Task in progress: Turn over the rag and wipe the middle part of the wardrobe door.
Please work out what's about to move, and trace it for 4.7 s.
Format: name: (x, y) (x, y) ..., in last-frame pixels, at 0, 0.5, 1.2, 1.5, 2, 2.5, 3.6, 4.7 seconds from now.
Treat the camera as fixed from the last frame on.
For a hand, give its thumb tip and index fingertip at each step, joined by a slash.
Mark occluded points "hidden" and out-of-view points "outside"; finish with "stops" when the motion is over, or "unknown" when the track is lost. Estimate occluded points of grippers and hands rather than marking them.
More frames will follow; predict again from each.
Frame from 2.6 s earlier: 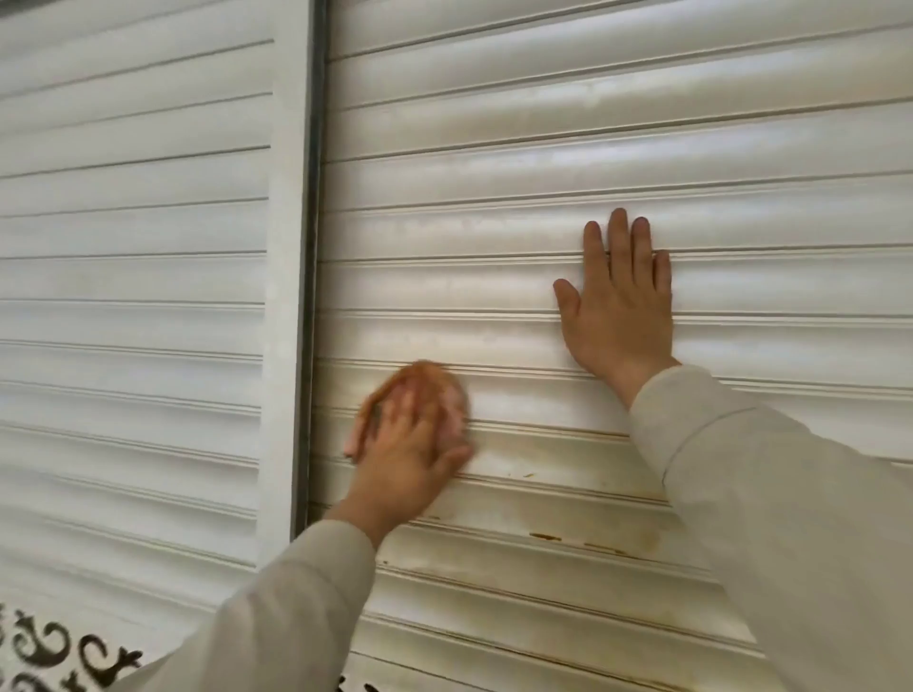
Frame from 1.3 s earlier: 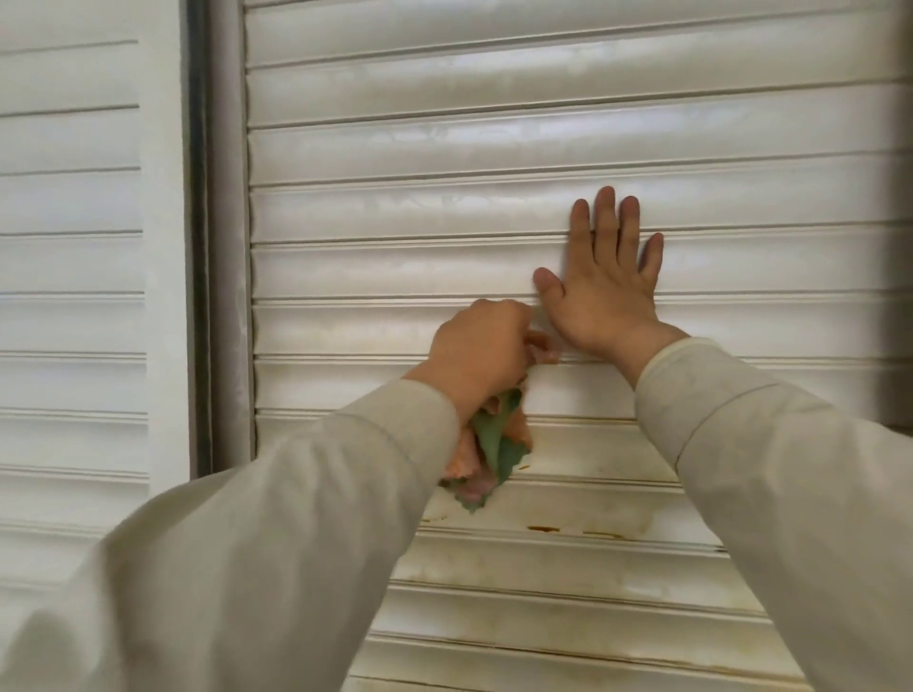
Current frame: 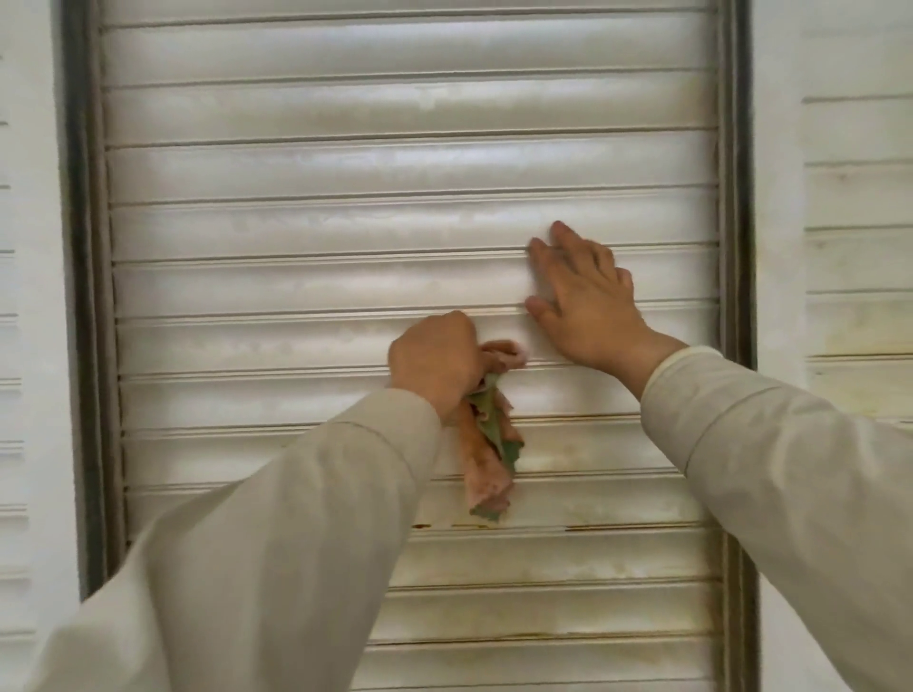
pink and green rag: (489, 435) (369, 434) (390, 438) (272, 438) (456, 446) (200, 445) (282, 325) (238, 496)
white slatted sliding wardrobe door: (421, 350) (385, 349) (394, 345) (407, 337) (461, 332) (475, 336) (471, 340) (448, 393)
left hand: (514, 358)/(465, 353) (422, 362)/(371, 363) (417, 363)/(346, 377) (316, 365)/(264, 385) (483, 357)/(452, 357) (229, 368)/(191, 403) (253, 259)/(249, 249) (250, 422)/(247, 398)
right hand: (532, 297)/(538, 238) (506, 295)/(514, 237) (535, 267)/(547, 230) (525, 267)/(549, 235) (428, 272)/(457, 225) (476, 284)/(494, 236) (368, 288)/(395, 231) (342, 311)/(367, 247)

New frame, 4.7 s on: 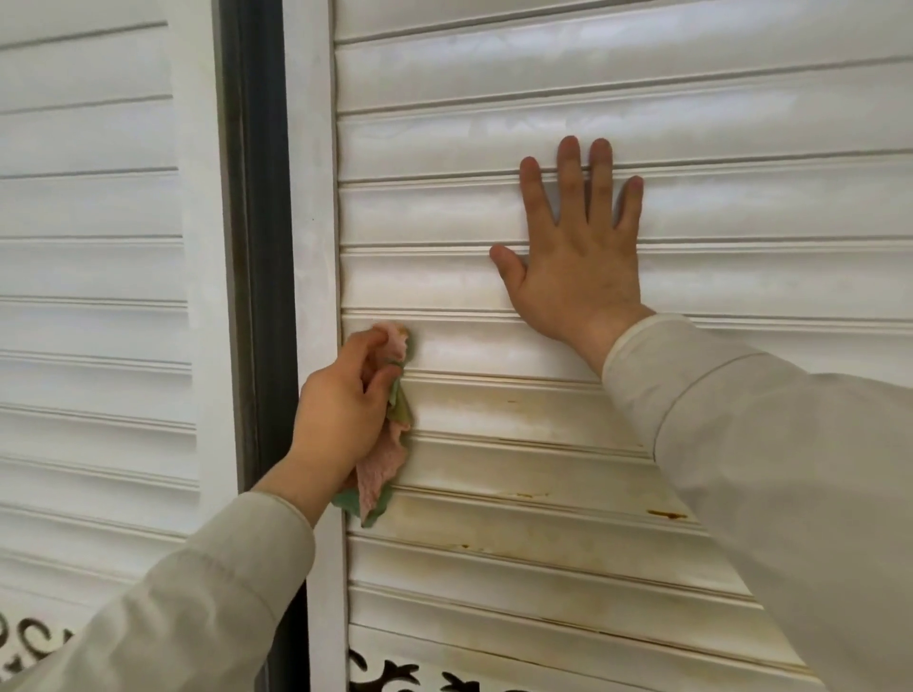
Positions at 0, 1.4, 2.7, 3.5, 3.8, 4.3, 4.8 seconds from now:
pink and green rag: (382, 442) (355, 449) (508, 477) (447, 469) (535, 492) (459, 483) (588, 505)
white slatted sliding wardrobe door: (628, 350) (611, 353) (605, 358) (626, 342) (609, 338) (639, 333) (629, 334)
left hand: (393, 365)/(391, 338) (401, 363)/(379, 371) (545, 372)/(523, 373) (490, 368)/(448, 377) (577, 369)/(537, 368) (497, 368)/(455, 381) (597, 372)/(550, 381)
right hand: (502, 241)/(538, 160) (488, 238)/(526, 158) (482, 240)/(519, 163) (565, 257)/(601, 182) (548, 254)/(574, 182) (634, 270)/(667, 197) (621, 271)/(655, 199)

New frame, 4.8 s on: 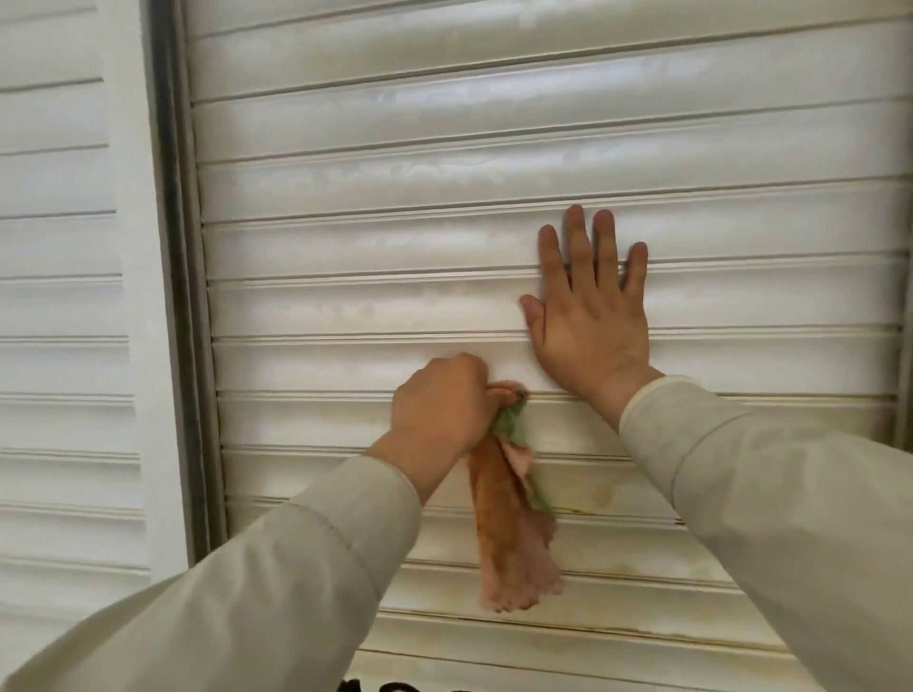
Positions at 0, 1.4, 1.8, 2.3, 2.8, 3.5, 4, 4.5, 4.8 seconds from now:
pink and green rag: (509, 507) (429, 493) (689, 510) (515, 510) (757, 447) (494, 511) (536, 445) (553, 430) (471, 446)
white slatted sliding wardrobe door: (542, 350) (444, 328) (440, 331) (458, 336) (460, 358) (462, 361) (489, 351) (507, 359) (511, 354)
left hand: (516, 385)/(474, 395) (485, 389)/(442, 400) (692, 386)/(661, 397) (511, 385)/(490, 430) (727, 360)/(733, 386) (531, 406)/(513, 412) (515, 402)/(502, 408) (671, 473)/(655, 454) (467, 424)/(454, 428)
right hand: (530, 294)/(555, 231) (747, 277)/(765, 291) (740, 281)/(747, 286) (762, 284)/(762, 289) (758, 283)/(757, 292) (763, 285)/(757, 291) (820, 282)/(819, 289) (633, 293)/(693, 218) (594, 297)/(631, 239)

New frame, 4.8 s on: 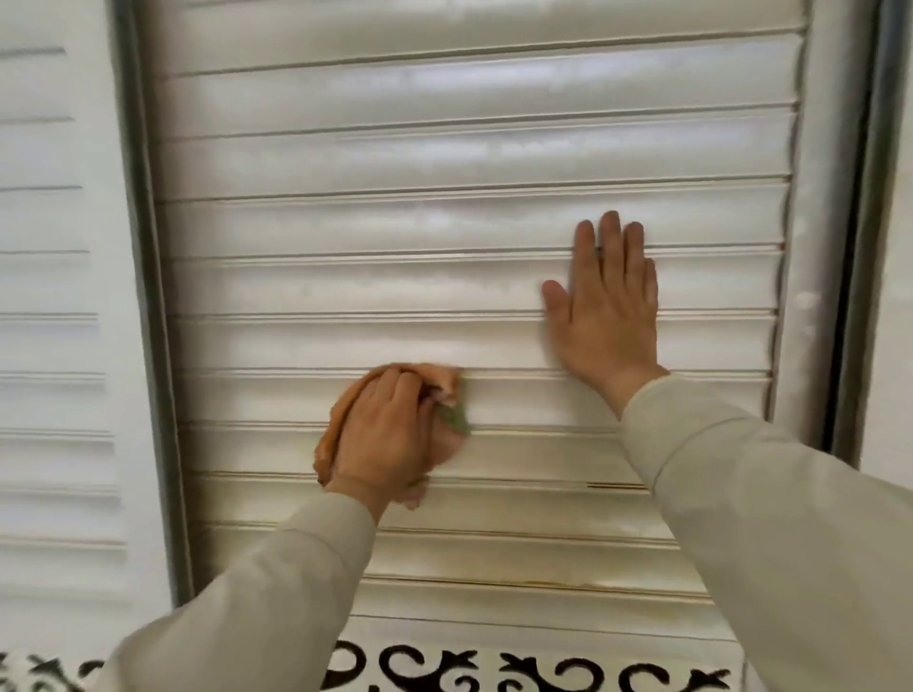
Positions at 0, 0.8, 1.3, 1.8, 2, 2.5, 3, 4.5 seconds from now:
pink and green rag: (439, 421) (357, 419) (279, 491) (297, 485) (352, 492) (329, 471) (332, 514) (466, 507)
white slatted sliding wardrobe door: (478, 335) (482, 339) (476, 354) (467, 362) (464, 366) (469, 372) (500, 387) (517, 380)
left hand: (436, 400)/(424, 405) (354, 395)/(355, 395) (230, 424)/(244, 426) (277, 435)/(282, 440) (325, 442)/(328, 435) (299, 440)/(313, 421) (272, 417)/(289, 421) (467, 417)/(462, 419)
right hand: (555, 281)/(590, 227) (417, 278)/(435, 218) (419, 277)/(439, 216) (418, 276)/(439, 215) (417, 276)/(439, 217) (410, 279)/(433, 218) (444, 305)/(474, 240) (462, 326)/(479, 256)

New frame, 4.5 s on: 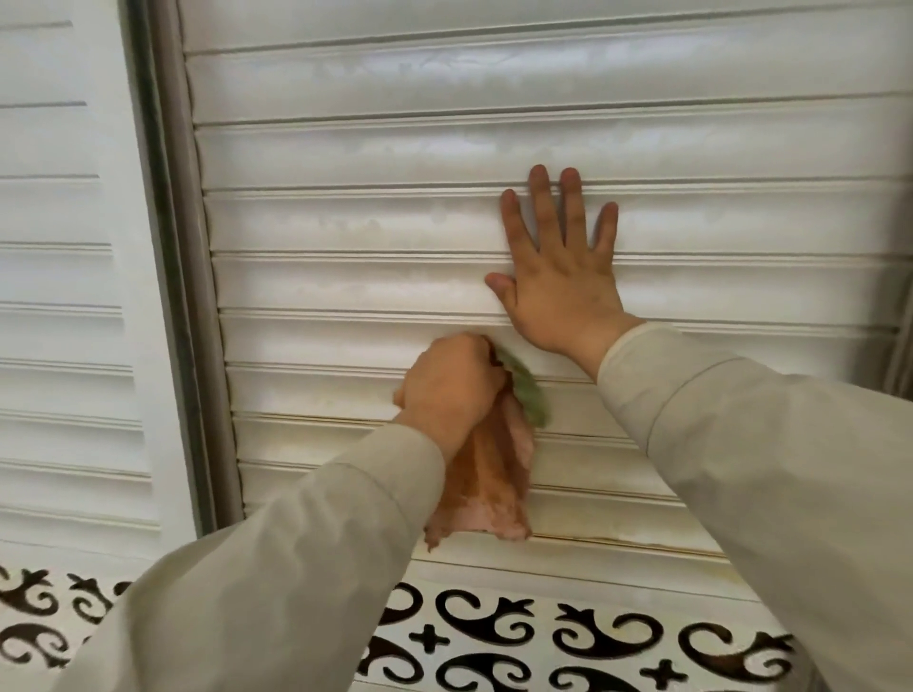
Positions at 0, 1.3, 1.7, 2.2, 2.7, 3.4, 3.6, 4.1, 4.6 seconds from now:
pink and green rag: (489, 457) (419, 424) (546, 459) (355, 382) (506, 454) (721, 390) (749, 439) (707, 542) (568, 481)
white slatted sliding wardrobe door: (549, 328) (520, 324) (480, 324) (453, 315) (469, 328) (481, 334) (496, 342) (494, 365) (487, 367)
left hand: (494, 366)/(488, 368) (411, 347)/(424, 357) (533, 373)/(533, 390) (367, 363)/(369, 367) (488, 377)/(501, 389) (722, 321)/(730, 330) (732, 363)/(732, 356) (696, 476)/(702, 483) (539, 453)/(551, 438)
right hand: (493, 269)/(515, 190) (573, 309)/(621, 227) (520, 303)/(549, 223) (669, 310)/(738, 245) (767, 256)/(799, 271) (753, 267)/(777, 276) (767, 266)/(772, 281) (775, 273)/(776, 285) (769, 276)/(774, 284)

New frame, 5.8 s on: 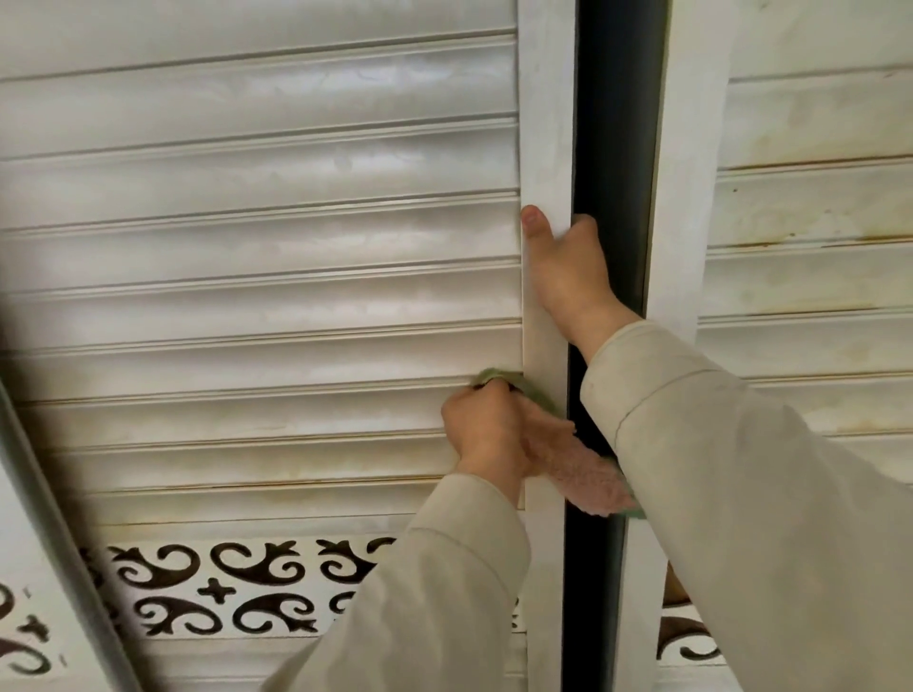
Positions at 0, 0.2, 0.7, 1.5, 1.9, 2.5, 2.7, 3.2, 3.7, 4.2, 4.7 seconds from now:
pink and green rag: (559, 449) (444, 465) (408, 415) (484, 457) (520, 477) (439, 426) (460, 458) (219, 454) (239, 457) (295, 471) (180, 472)
white slatted sliding wardrobe door: (292, 307) (294, 307) (284, 284) (284, 283) (289, 307) (281, 318) (273, 314) (272, 314) (277, 312) (299, 316) (312, 310)
left hand: (502, 392)/(506, 384) (401, 391)/(408, 393) (368, 338)/(375, 343) unknown
right hand: (530, 205)/(559, 215) (538, 204)/(568, 215) (536, 207)/(560, 215) (537, 204)/(569, 213) (530, 204)/(556, 214) (525, 217)/(581, 216) (411, 238)/(468, 164) (428, 258)/(468, 204) (295, 268)/(306, 205) (300, 248)/(337, 203) (319, 243)/(353, 202)

